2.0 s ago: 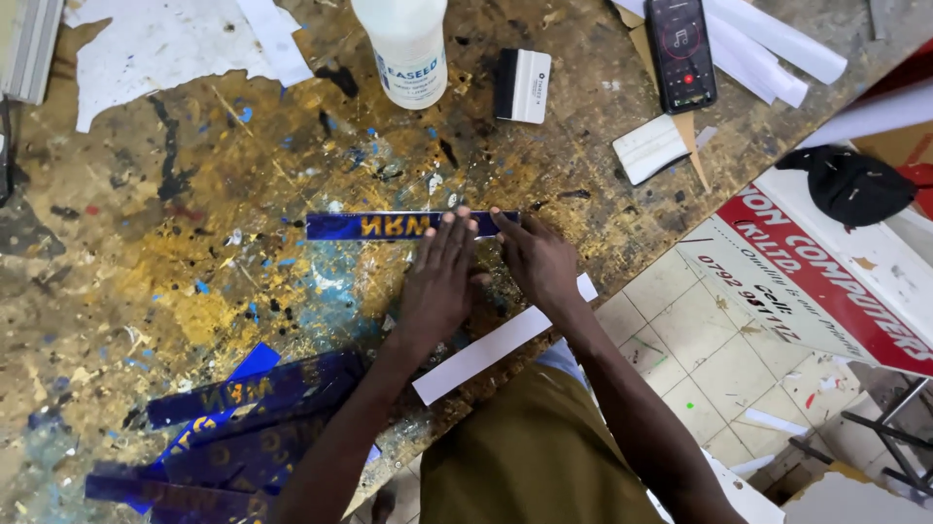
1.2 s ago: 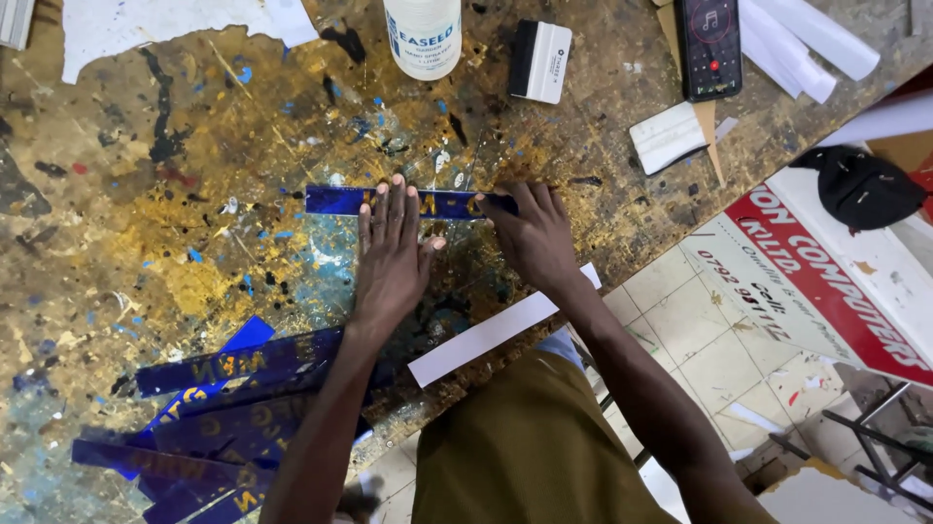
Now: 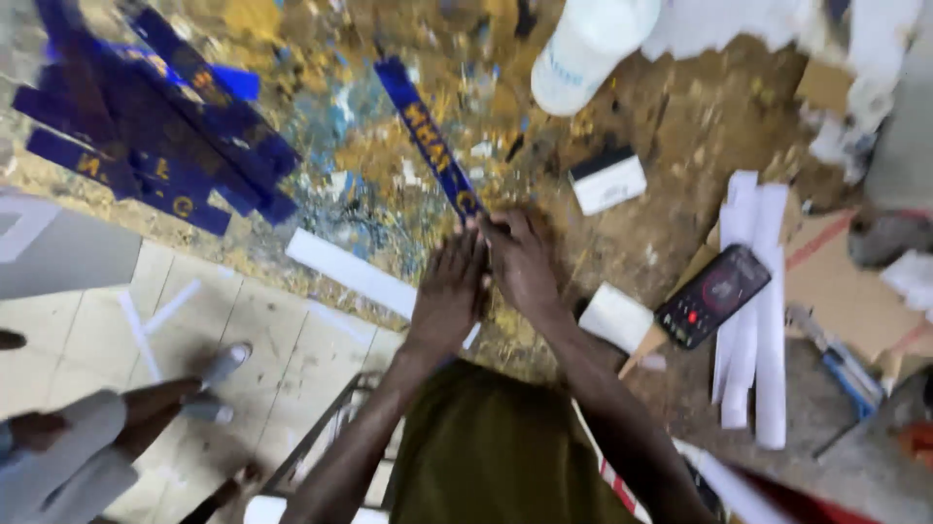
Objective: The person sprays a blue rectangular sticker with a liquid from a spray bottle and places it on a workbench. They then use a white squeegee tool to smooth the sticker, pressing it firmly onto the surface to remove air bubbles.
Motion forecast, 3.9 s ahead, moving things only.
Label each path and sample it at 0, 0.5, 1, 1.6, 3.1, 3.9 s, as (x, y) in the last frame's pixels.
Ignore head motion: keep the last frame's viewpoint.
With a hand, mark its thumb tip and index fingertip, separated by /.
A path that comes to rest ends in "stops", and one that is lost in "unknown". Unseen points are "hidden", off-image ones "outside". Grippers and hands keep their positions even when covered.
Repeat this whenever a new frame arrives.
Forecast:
left hand: (492, 279)/(485, 238) (471, 255)/(473, 217) (466, 228)/(466, 201) (465, 221)/(464, 193) (382, 80)/(379, 69) (387, 83)/(380, 64)
right hand: (486, 252)/(479, 215) (510, 235)/(501, 213) (499, 227)/(487, 224) (499, 229)/(487, 226) (485, 221)/(494, 211) (474, 212)/(482, 203)

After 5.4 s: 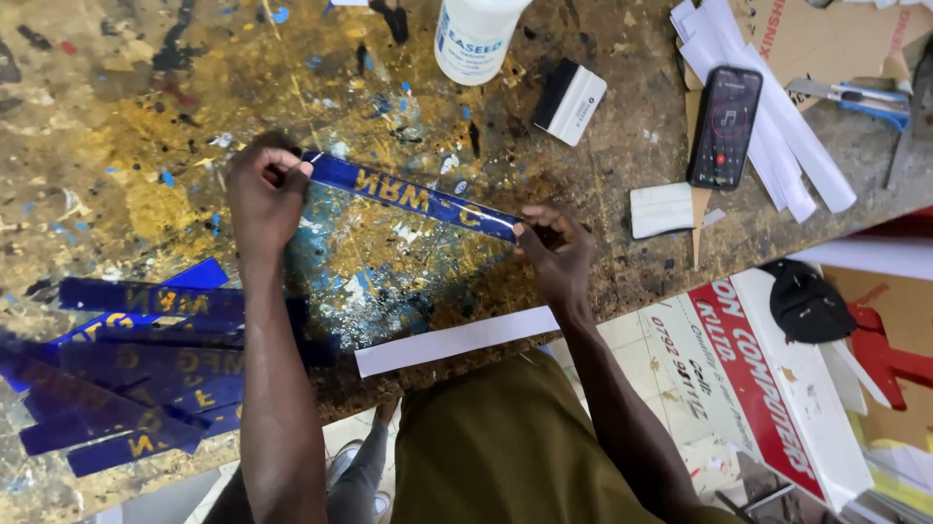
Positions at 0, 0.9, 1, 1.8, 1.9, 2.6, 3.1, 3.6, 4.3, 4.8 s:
left hand: (310, 169)/(302, 167) (302, 166)/(293, 170) (301, 167)/(292, 171) (302, 167)/(291, 171) (301, 166)/(291, 171) (300, 166)/(287, 162) (465, 214)/(452, 217) (461, 228)/(463, 227) (472, 252)/(468, 225) (428, 239)/(408, 207)
right hand: (518, 226)/(525, 215) (518, 225)/(527, 202) (516, 226)/(527, 203) (519, 242)/(518, 216) (520, 243)/(518, 217) (509, 232)/(506, 216) (500, 237)/(497, 223) (508, 245)/(483, 232) (496, 237)/(472, 215) (483, 242)/(471, 209)

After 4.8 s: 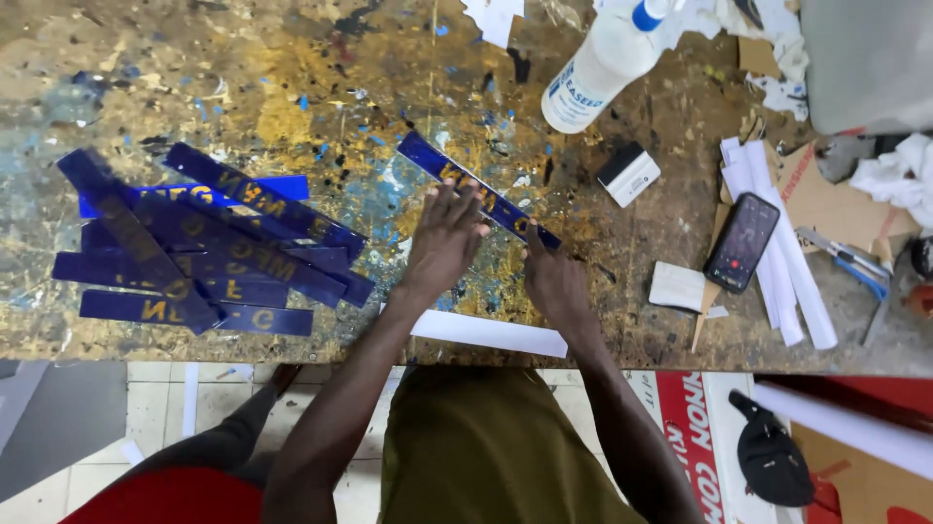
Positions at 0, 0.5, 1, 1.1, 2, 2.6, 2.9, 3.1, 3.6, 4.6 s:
left hand: (488, 227)/(480, 198) (399, 166)/(408, 147) (411, 161)/(397, 150) (412, 157)/(397, 148) (413, 144)/(414, 145) (401, 149)/(401, 160) (401, 145)/(401, 151) (405, 146)/(402, 151) (402, 146)/(400, 150) (395, 147)/(396, 145)
right hand: (529, 250)/(527, 222) (512, 201)/(490, 186) (465, 198)/(449, 176) (467, 199)/(449, 177) (472, 199)/(454, 177) (471, 204)/(452, 183) (466, 203)/(453, 184) stops

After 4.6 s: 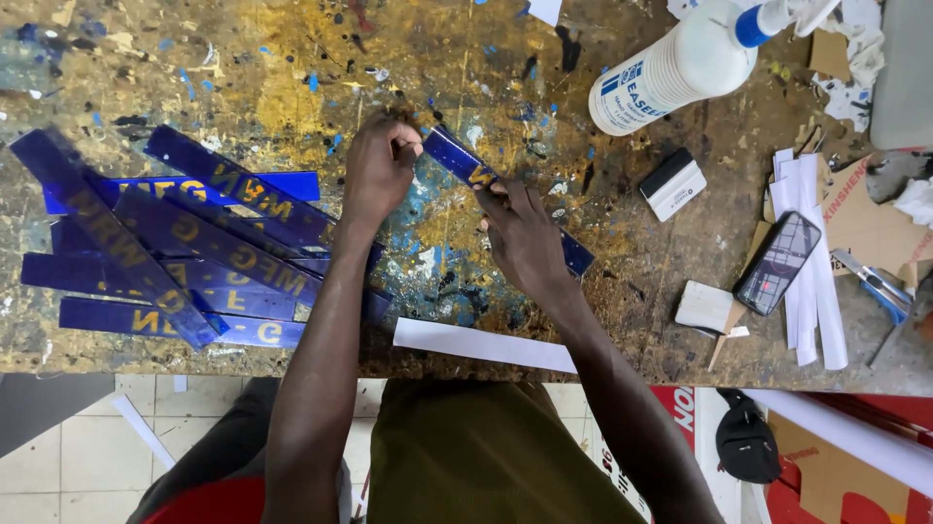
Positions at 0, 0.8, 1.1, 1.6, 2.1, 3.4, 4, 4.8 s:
left hand: (416, 145)/(417, 143) (426, 140)/(427, 145) (426, 140)/(425, 146) (424, 142)/(423, 146) (422, 180)/(428, 152) (460, 183)/(450, 140) (517, 258)/(519, 216) (489, 234)/(507, 203)
right hand: (489, 216)/(479, 194) (490, 216)/(479, 192) (487, 216)/(478, 193) (484, 212)/(474, 185) (487, 208)/(464, 181) (481, 254)/(515, 201) (516, 270)/(548, 224) (517, 265)/(543, 224)

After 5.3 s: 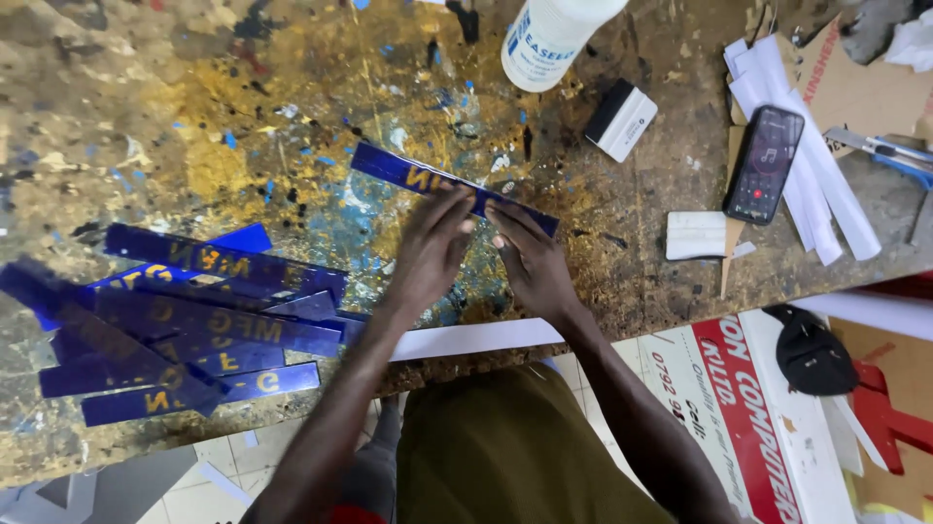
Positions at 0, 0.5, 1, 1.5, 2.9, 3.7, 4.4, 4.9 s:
blue sticker strip with gold letters: (455, 191) (458, 187) (468, 187) (466, 186) (469, 184) stops
left hand: (464, 227)/(473, 198) (561, 250)/(569, 209) (536, 262)/(539, 225) (509, 257)/(522, 222) (513, 267)/(537, 245) (521, 241)/(545, 211) (514, 249)/(551, 230) (511, 256)/(551, 239)
right hand: (498, 240)/(489, 208) (603, 226)/(601, 188) (577, 249)/(549, 229) (576, 248)/(554, 227) (578, 255)/(552, 246) (583, 235)/(558, 213) (583, 250)/(559, 235) (589, 258)/(556, 242)

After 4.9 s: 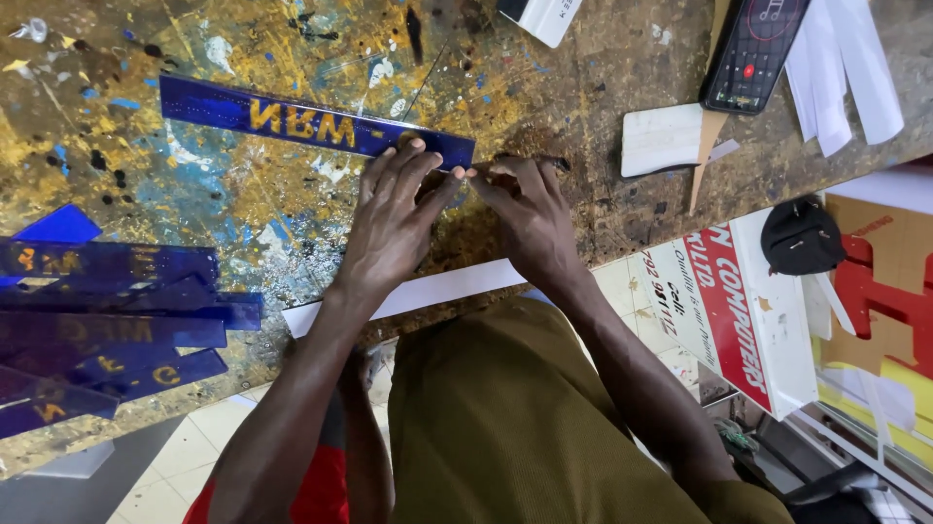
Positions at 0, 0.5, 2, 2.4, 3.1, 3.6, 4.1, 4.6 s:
blue sticker strip with gold letters: (321, 127) (323, 127) (319, 123) (320, 125) (324, 137) (306, 142) (320, 146) (313, 135)
white squeegee with black felt edge: (542, 9) (542, 9) (542, 9) (542, 9) (542, 9) (556, 33) (480, 204) (440, 220)
left hand: (420, 198)/(464, 174) (435, 198)/(433, 156) (309, 171)/(321, 145) (346, 181)/(345, 159) (463, 185)/(455, 157) (474, 189)/(466, 158) (207, 127)/(130, 112) (284, 143)/(246, 112)
right hand: (514, 193)/(470, 177) (500, 187)/(468, 164) (398, 159)/(349, 151) (406, 173)/(382, 160) (528, 24)/outside (526, 40)/outside (481, 156)/(485, 115) (446, 205)/(456, 156)

